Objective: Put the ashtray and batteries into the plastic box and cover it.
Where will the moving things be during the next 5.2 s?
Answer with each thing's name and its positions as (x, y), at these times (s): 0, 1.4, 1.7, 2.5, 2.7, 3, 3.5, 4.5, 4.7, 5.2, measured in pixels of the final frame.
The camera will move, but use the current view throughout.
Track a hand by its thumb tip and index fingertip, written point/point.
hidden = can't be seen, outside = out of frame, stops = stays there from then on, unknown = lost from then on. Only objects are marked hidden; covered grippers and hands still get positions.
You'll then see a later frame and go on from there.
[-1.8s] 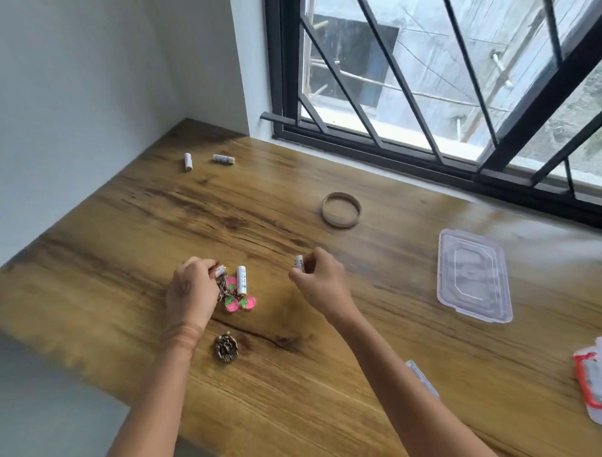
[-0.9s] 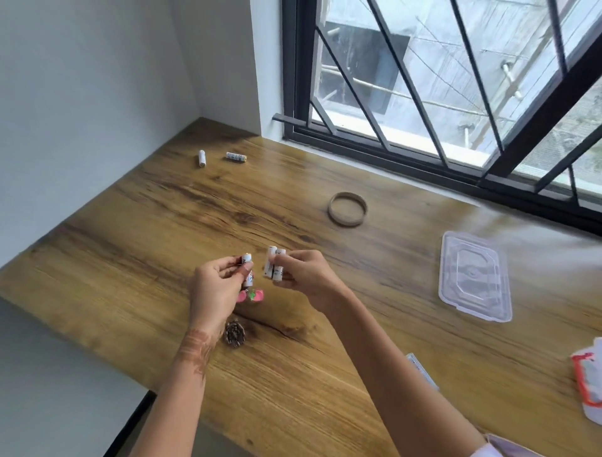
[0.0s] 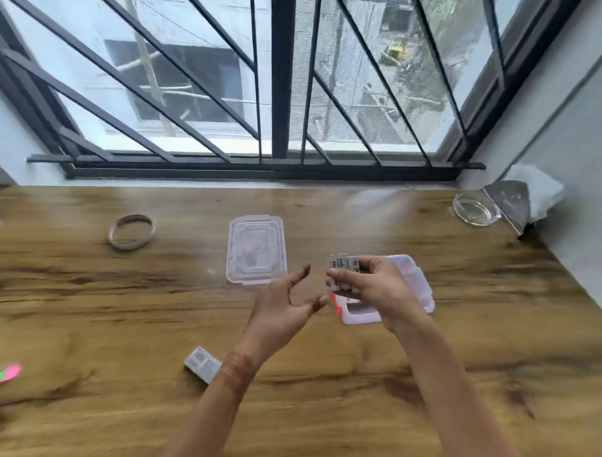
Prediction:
white AA battery: (335, 269) (371, 274) hidden hidden hidden hidden hidden hidden hidden hidden
white AA battery: outside outside outside outside outside outside outside outside (28, 262) (262, 275)
white AA battery: outside outside outside outside outside outside outside (8, 255) (51, 259) (273, 273)
clear plastic box with red latches: (386, 289) (361, 290) (368, 289) (375, 289) stops
left hand: (327, 295)/(308, 260) (376, 321)/(341, 256) (377, 314)/(342, 255) (321, 294)/(284, 250) (227, 279)/(196, 243) (54, 276)/(33, 247) outside outside (44, 275)/(33, 238) (279, 297)/(260, 247)
right hand: (327, 274)/(329, 273) (369, 278)/(373, 277) (376, 280)/(390, 286) (303, 251)/(300, 245) (209, 253)/(208, 250) (56, 253)/(60, 254) outside (1, 253)/outside (40, 255)/(29, 260) (255, 282)/(252, 280)

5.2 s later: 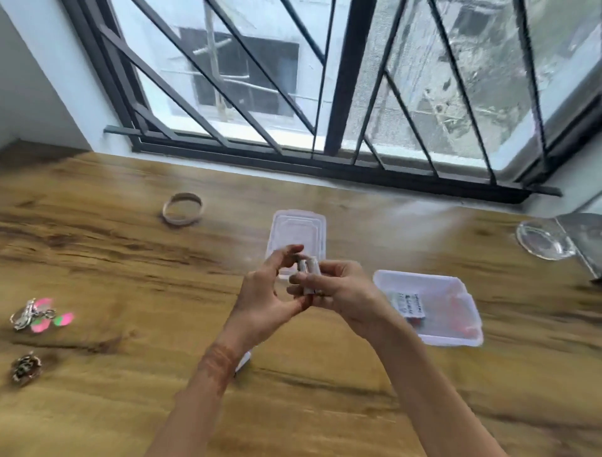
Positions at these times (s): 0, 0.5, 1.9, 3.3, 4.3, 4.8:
white AA battery: (304, 273) (440, 315) hidden hidden hidden hidden
white AA battery: (314, 272) (444, 313) hidden hidden hidden hidden
clear plastic lid: (296, 240) (296, 240) (296, 240) (415, 246) (416, 303) (416, 303)
clear plastic box with red latches: (427, 308) (427, 308) (427, 308) (427, 308) (407, 307) (407, 306)
left hand: (317, 299)/(306, 244) (396, 305)/(383, 264) (326, 275)/(307, 254) (358, 239)/(359, 224) (379, 302)/(368, 275) (406, 303)/(401, 271)
right hand: (295, 279)/(292, 276) (442, 325)/(447, 324) (356, 249)/(357, 241) (460, 294)/(451, 264) (456, 363)/(441, 340) (473, 342)/(485, 318)

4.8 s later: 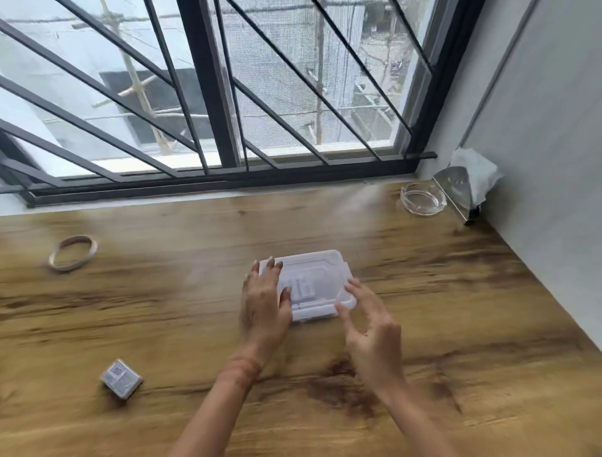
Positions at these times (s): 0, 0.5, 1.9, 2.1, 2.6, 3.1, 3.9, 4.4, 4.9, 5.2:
clear plastic lid: (306, 284) (310, 283) (311, 282) (301, 283) (294, 284) (289, 284) (291, 285) (313, 280) (460, 247) (517, 238)
clear plastic box with red latches: (306, 289) (311, 288) (313, 286) (301, 288) (296, 287) (292, 287) (292, 290) (313, 285) (456, 254) (511, 245)
left hand: (283, 286)/(276, 258) (327, 272)/(312, 243) (318, 271)/(301, 242) (278, 283)/(250, 260) (280, 317)/(262, 300) (279, 314)/(255, 280) (277, 313)/(252, 282) (286, 303)/(272, 268) (401, 243)/(417, 216) (444, 229)/(482, 220)
right hand: (338, 306)/(344, 281) (363, 299)/(353, 290) (349, 289)/(349, 265) (321, 284)/(320, 267) (285, 285)/(290, 256) (289, 281)/(295, 263) (323, 278)/(340, 254) (358, 289)/(363, 271) (474, 284)/(499, 267) (511, 272)/(542, 264)

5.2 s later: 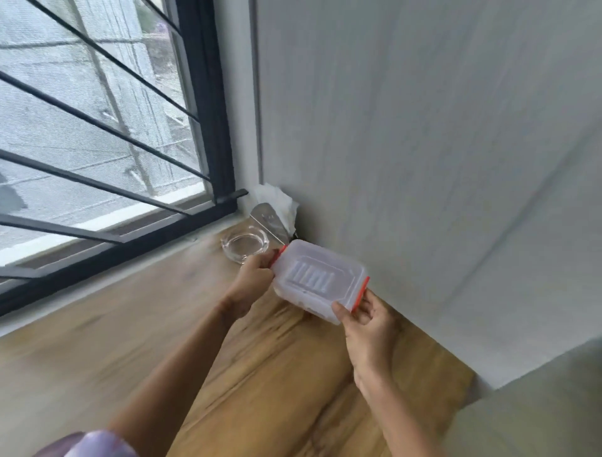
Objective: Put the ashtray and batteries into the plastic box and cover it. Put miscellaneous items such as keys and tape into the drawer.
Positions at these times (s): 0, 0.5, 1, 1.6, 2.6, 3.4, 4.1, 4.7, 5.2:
left hand: (266, 281)/(295, 259) (284, 259)/(305, 240) (286, 257)/(289, 242) (207, 384)/(206, 346) unknown
right hand: (332, 303)/(351, 281) (331, 295)/(356, 280) (329, 293)/(361, 278) (233, 365)/(259, 331) unknown

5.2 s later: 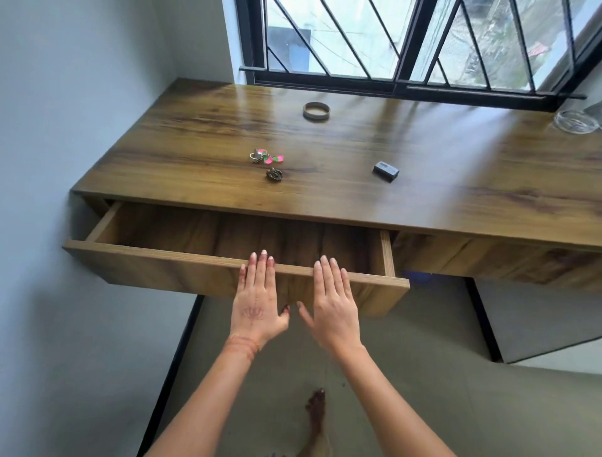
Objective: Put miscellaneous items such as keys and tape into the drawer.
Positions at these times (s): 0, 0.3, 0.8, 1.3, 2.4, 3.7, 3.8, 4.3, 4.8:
wooden drawer: (235, 273) (229, 310) (225, 327) (228, 332) stops
small grey matchbox: (386, 171) (386, 171) (386, 171) (386, 171) (377, 172) (332, 286) (328, 297) stops
left hand: (288, 314)/(268, 259) (281, 367)/(257, 304) (272, 401)/(251, 337) (280, 341)/(264, 297) (275, 181)/(283, 174) (303, 260)/(300, 261) (294, 231)/(292, 231) (274, 162)/(275, 143) (275, 158)/(274, 155)
right hand: (299, 305)/(320, 266) (293, 358)/(317, 313) (286, 406)/(318, 357) (289, 345)/(314, 318) (383, 174)/(378, 171) (322, 269)/(335, 262) (319, 242)/(327, 238) (307, 135)/(318, 121) (319, 119)/(317, 119)

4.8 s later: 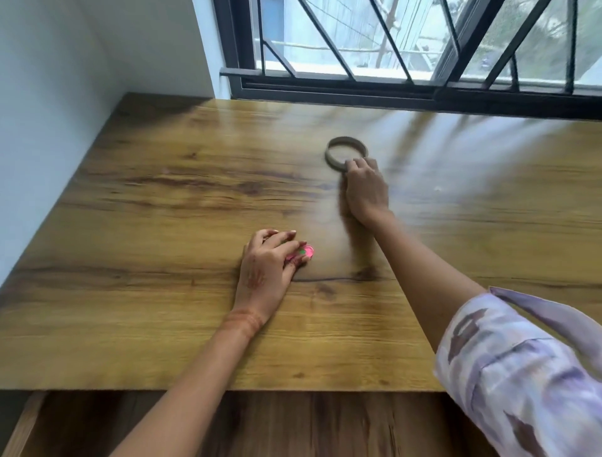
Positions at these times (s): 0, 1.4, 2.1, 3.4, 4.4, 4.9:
wooden drawer: (254, 429) (254, 429) (254, 429) outside (275, 383) (277, 375)
keys with pink fruit keychain: (298, 253) outside outside outside hidden hidden
thin brown tape roll: (346, 154) outside outside outside hidden hidden
left hand: (304, 255)/(300, 244) outside outside outside (249, 439)/(226, 354) (238, 411)/(234, 334)
right hand: (358, 169)/(351, 164) outside outside outside (329, 442)/(367, 365) (335, 406)/(364, 346)

